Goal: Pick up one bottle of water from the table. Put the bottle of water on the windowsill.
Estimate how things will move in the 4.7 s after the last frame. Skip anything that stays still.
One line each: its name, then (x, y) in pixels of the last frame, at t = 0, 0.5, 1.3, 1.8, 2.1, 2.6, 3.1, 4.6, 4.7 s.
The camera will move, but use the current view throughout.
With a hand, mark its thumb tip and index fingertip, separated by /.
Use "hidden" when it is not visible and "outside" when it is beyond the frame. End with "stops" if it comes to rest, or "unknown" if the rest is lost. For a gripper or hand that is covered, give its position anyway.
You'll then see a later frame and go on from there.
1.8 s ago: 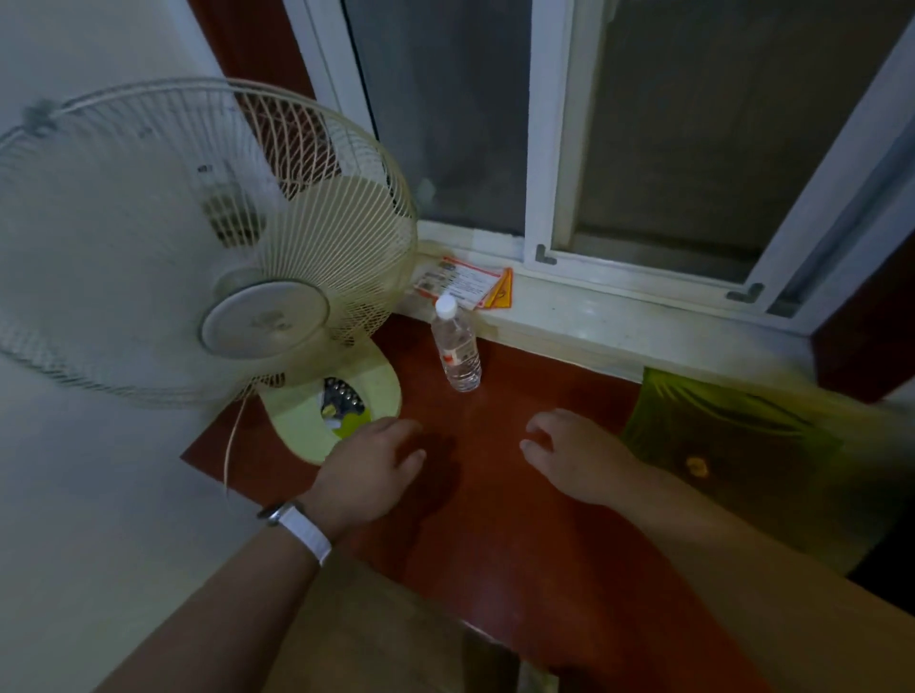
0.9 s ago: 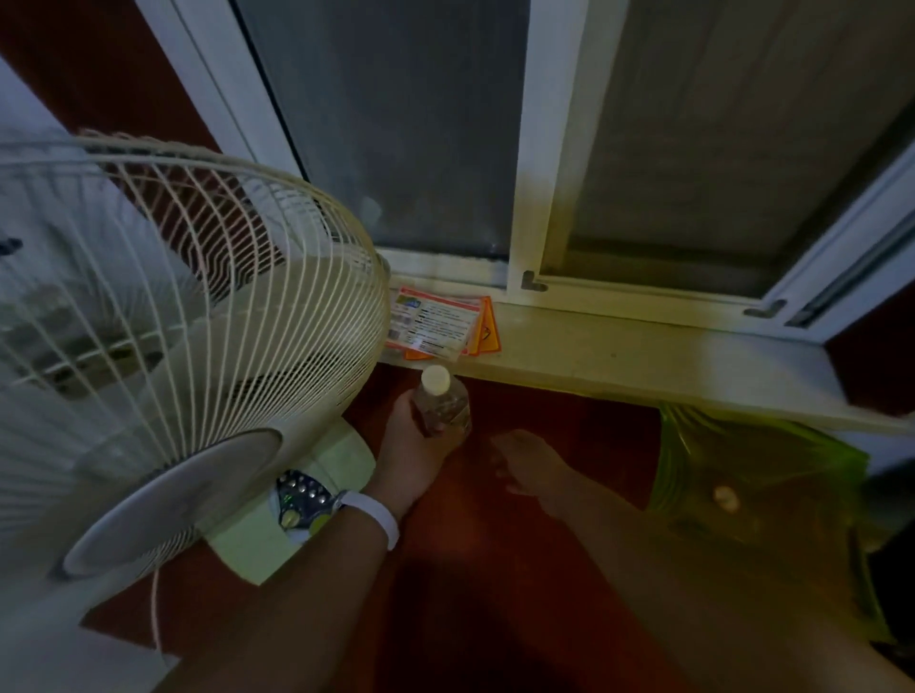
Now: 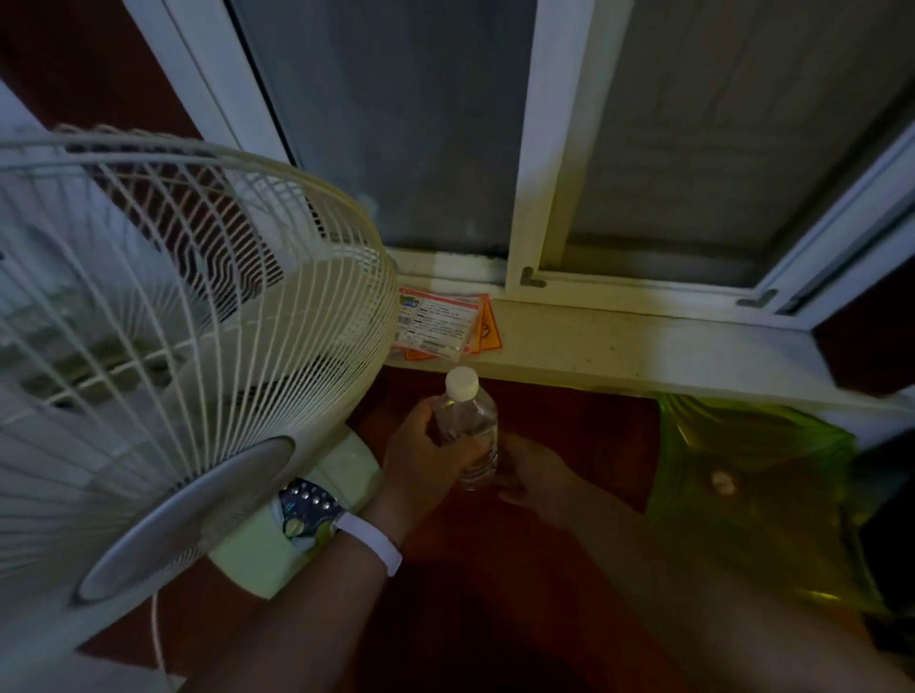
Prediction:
clear water bottle with white cap: (467, 427) (550, 476) outside hidden hidden hidden hidden hidden hidden
left hand: (487, 442)/(463, 409) (568, 500)/(556, 433) outside unknown
right hand: (490, 435)/(481, 447) (576, 484)/(553, 486) outside unknown

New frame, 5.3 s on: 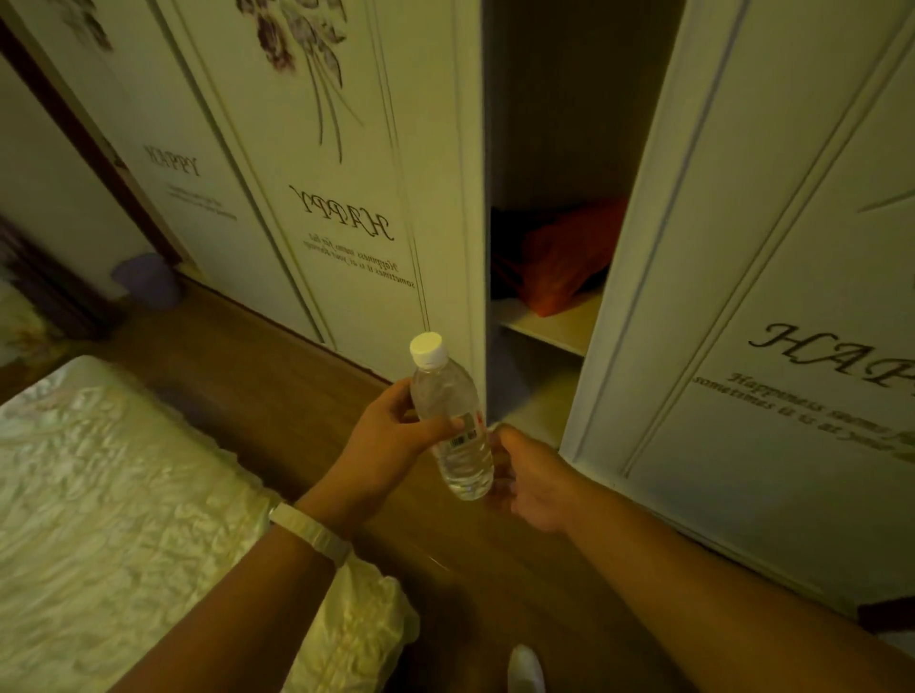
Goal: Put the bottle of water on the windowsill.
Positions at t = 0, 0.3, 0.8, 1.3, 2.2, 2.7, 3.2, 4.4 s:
clear water bottle with white cap: (450, 419) (429, 352) (327, 268) (191, 234) (72, 166) outside outside outside
left hand: (460, 420)/(446, 378) (437, 353)/(428, 320) (332, 262)/(325, 249) (196, 229)/(179, 219) (77, 163)/(56, 156) outside outside outside
right hand: (489, 434)/(470, 448) (462, 375)/(450, 387) (365, 295)/(358, 308) (237, 253)/(231, 269) (114, 194)/(110, 204) (42, 188)/(42, 199) outside outside

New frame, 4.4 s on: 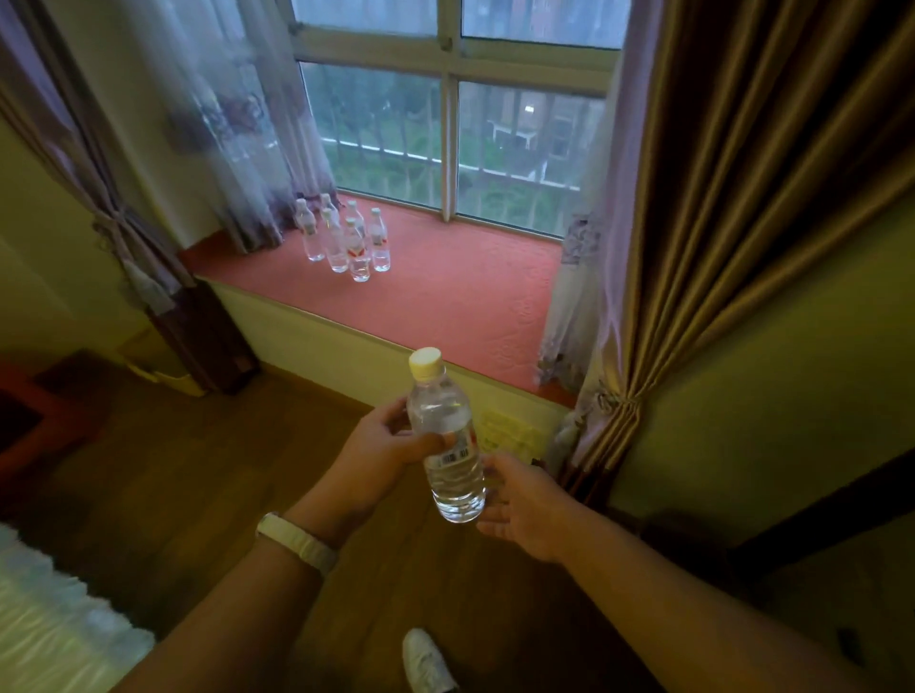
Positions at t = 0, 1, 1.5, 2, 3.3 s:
clear water bottle with white cap: (445, 437) (276, 220) (283, 170) (267, 166) (303, 238)
left hand: (451, 444)/(445, 401) (283, 221)/(275, 206) (289, 171)/(283, 162) (271, 170)/(271, 162) (303, 244)/(304, 233)
right hand: (478, 463)/(466, 477) (305, 254)/(301, 270) (305, 202)/(299, 215) (290, 202)/(285, 206) (317, 257)/(313, 258)

